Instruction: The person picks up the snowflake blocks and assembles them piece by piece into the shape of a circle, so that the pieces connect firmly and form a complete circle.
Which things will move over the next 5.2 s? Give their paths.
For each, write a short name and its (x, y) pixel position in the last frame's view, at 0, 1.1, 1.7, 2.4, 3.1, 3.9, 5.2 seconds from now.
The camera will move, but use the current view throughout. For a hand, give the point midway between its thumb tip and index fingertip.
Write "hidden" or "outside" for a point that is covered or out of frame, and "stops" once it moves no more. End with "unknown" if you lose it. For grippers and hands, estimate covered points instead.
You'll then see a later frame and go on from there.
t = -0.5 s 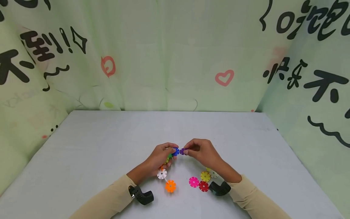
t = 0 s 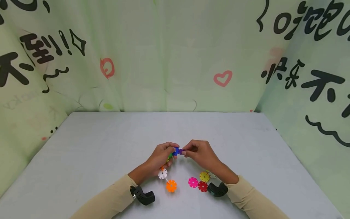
purple snowflake block: (182, 150) (174, 145) (171, 145) hidden hidden hidden hidden
yellow-green snowflake block: (205, 177) (205, 177) (205, 177) (203, 174) (197, 161) (190, 150) (187, 150)
left hand: (182, 147) (174, 142) (174, 141) (179, 143) (182, 146) (185, 148) (188, 151)
right hand: (187, 151) (192, 157) (203, 169) (202, 174) (199, 159) (192, 147) (190, 146)

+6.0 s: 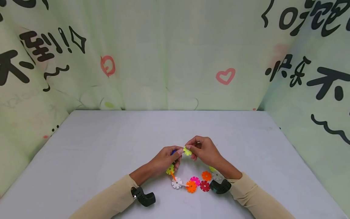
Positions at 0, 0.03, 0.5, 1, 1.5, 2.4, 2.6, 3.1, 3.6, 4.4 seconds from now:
multicolored snowflake block chain: (171, 170) (171, 170) (169, 169) (169, 167) (166, 167) (163, 169) (162, 170) (163, 172) (164, 173) (166, 173)
yellow-green snowflake block: (188, 150) (188, 150) (187, 151) (186, 148) (182, 147) (176, 147) (176, 148) (176, 148) (178, 150) (180, 150)
white snowflake block: (217, 176) (217, 176) (217, 176) (217, 176) (217, 176) (217, 176) (217, 174) (215, 171) (203, 164) (191, 150)
left hand: (189, 150) (189, 150) (188, 151) (188, 149) (185, 148) (181, 144) (182, 145) (182, 145) (185, 145) (186, 146)
right hand: (191, 146) (191, 146) (190, 146) (188, 143) (198, 150) (220, 169) (219, 171) (215, 170) (205, 163) (194, 150)

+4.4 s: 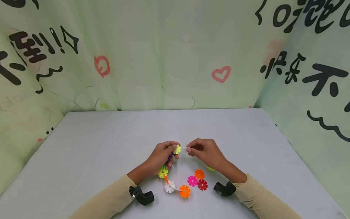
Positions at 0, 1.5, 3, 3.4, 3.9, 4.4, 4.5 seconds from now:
yellow-green snowflake block: (177, 149) (174, 145) (163, 145) (164, 145) (165, 146) (170, 148) (171, 148)
white snowflake block: (187, 149) (180, 143) (170, 144) (171, 145) (172, 146) (177, 148) (178, 149)
orange snowflake block: (199, 174) (199, 174) (199, 174) (196, 167) (191, 158) (187, 147) (186, 147)
right hand: (190, 149) (191, 149) (203, 173) (200, 163) (196, 155) (193, 144) (192, 144)

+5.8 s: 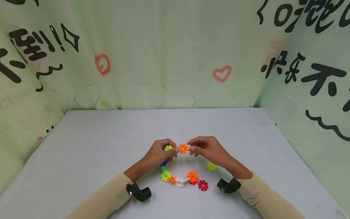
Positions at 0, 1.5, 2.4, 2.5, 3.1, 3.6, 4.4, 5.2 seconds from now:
yellow-green snowflake block: (168, 148) (164, 156) (166, 159) (166, 159) (167, 160) (170, 160) hidden (163, 159)
white snowflake block: (177, 149) hidden hidden hidden hidden hidden hidden (167, 153)
orange snowflake block: (184, 148) (174, 148) (175, 151) (175, 151) (175, 151) (178, 151) (180, 151) (172, 149)
yellow-green snowflake block: (212, 166) (212, 167) (209, 166) (207, 165) (197, 163) (190, 150) (186, 151) (179, 149)
left hand: (183, 149) (179, 146) (182, 145) (183, 145) (182, 146) (185, 145) (186, 146) (179, 143)
right hand: (193, 147) (217, 164) (212, 164) (211, 164) (202, 161) (194, 150) (190, 151) (196, 159)

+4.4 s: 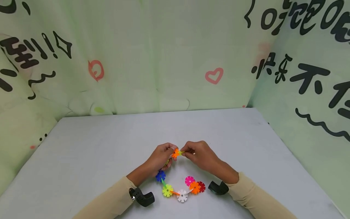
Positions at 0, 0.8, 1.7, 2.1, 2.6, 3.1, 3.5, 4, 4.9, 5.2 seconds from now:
multicolored snowflake block chain: (164, 184) (162, 184) (165, 197) (166, 198) (169, 192) (171, 191) (172, 191) (170, 192) (167, 183) (167, 183)
purple snowflake block: hidden (158, 170) (159, 183) (159, 184) (161, 180) (161, 179) (163, 179) (161, 180) (157, 173) (156, 175)
yellow-green snowflake block: hidden (159, 162) (159, 176) (159, 176) (160, 172) (160, 172) (161, 172) (158, 173) (154, 166) (152, 168)
orange snowflake block: (176, 153) (168, 151) (169, 165) (167, 162) (164, 157) (165, 157) (166, 157) (163, 158) (158, 151) (157, 155)
yellow-green snowflake block: (181, 153) (175, 151) (176, 162) (174, 160) (174, 157) (174, 154) (173, 154) (171, 154) hidden hidden
pink snowflake block: (190, 181) (190, 181) (189, 181) (191, 178) (188, 165) (181, 154) (180, 152) (177, 152) (171, 146) (166, 147)
left hand: (181, 148) (174, 145) (182, 158) (182, 159) (179, 153) (179, 152) (181, 152) (178, 156) (174, 147) (170, 142)
right hand: (186, 152) (192, 160) (192, 179) (194, 176) (192, 162) (186, 152) (184, 149) (182, 149) (193, 151) (197, 154)

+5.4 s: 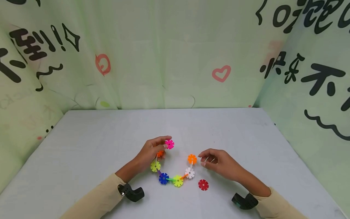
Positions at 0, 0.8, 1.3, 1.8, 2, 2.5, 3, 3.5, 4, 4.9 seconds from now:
multicolored snowflake block chain: (171, 180) (171, 180) (172, 182) (174, 182) (173, 183) (172, 186) (175, 188) (176, 189) (177, 186) (175, 164)
purple snowflake block: (159, 173) (160, 174) (161, 175) (162, 175) (161, 176) (161, 178) (163, 179) (165, 179) (166, 177) (165, 161)
yellow-green snowflake block: (155, 166) (156, 168) (157, 169) (158, 169) (157, 170) (157, 172) (160, 172) (161, 173) (161, 171) (159, 158)
orange snowflake block: (160, 154) (161, 156) (163, 156) (164, 157) (164, 157) (164, 159) (167, 159) (168, 159) (168, 157) hidden
pink snowflake block: (170, 144) (169, 145) (171, 147) (172, 147) (171, 147) (171, 149) (174, 150) (176, 150) (175, 147) (164, 133)
red snowflake block: (203, 184) (202, 188) (202, 188) (200, 179) (197, 173) (187, 157) (184, 151) (182, 149) (181, 146) (171, 131)
left hand: (173, 141) (174, 142) (175, 143) (176, 143) (176, 143) (176, 144) (179, 145) (180, 145) (180, 142) (168, 128)
right hand: (204, 160) (204, 183) (205, 187) (203, 177) (201, 171) (192, 156) (190, 151) (188, 150) (186, 148) (193, 135)

